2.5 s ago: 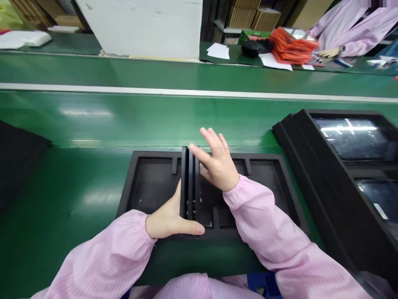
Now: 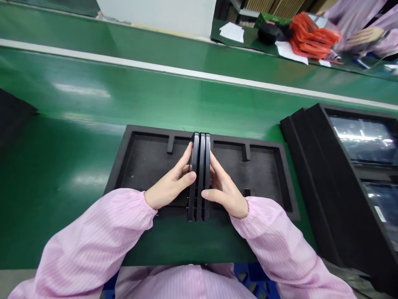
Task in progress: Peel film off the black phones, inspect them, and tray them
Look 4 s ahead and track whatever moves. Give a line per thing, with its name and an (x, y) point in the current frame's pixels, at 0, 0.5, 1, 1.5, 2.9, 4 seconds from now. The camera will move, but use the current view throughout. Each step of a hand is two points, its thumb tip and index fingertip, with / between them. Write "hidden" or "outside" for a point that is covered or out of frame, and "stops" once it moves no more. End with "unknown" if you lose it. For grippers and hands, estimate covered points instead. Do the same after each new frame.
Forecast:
left hand: (198, 171)/(192, 143) (199, 198)/(193, 146) (197, 199)/(191, 146) (197, 199)/(190, 145) (199, 223)/(192, 141) (197, 208)/(188, 149)
right hand: (198, 192)/(202, 144) (195, 197)/(206, 147) (196, 198)/(205, 147) (199, 199)/(203, 147) (208, 192)/(213, 149) (200, 213)/(204, 150)

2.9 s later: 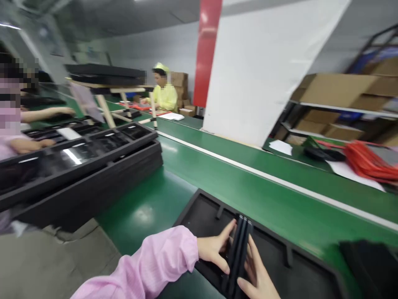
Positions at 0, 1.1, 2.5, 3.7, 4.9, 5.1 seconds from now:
left hand: (229, 290)/(233, 219) (230, 277)/(229, 224) (233, 261)/(234, 225) (236, 271)/(235, 226) (232, 269)/(233, 225) (235, 277)/(231, 222)
right hand: (239, 272)/(248, 235) (230, 287)/(242, 232) (231, 271)/(245, 236) (229, 269)/(246, 237) (233, 275)/(247, 238) (234, 281)/(247, 239)

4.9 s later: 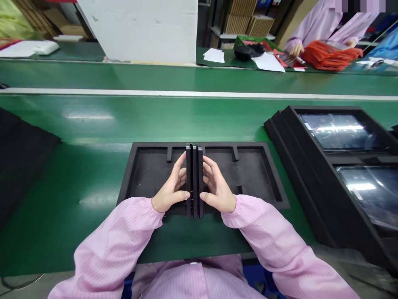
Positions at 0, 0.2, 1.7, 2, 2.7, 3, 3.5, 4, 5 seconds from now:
stack of black phones: (195, 180) (188, 182) (206, 202) (205, 203) (206, 204) (206, 203) (206, 202) (198, 191) (197, 191)
left hand: (193, 192)/(186, 153) (195, 199)/(182, 152) (210, 219)/(205, 173) (210, 218)/(204, 173) (210, 213)/(203, 176) (211, 215)/(203, 175) (213, 217)/(205, 174) (208, 199)/(191, 168) (193, 195)/(189, 173)
right hand: (195, 196)/(200, 157) (196, 202)/(199, 158) (191, 243)/(205, 173) (189, 239)/(205, 173) (192, 242)/(203, 174) (192, 244)/(203, 173) (191, 245)/(204, 173) (183, 217)/(208, 170) (172, 219)/(205, 154)

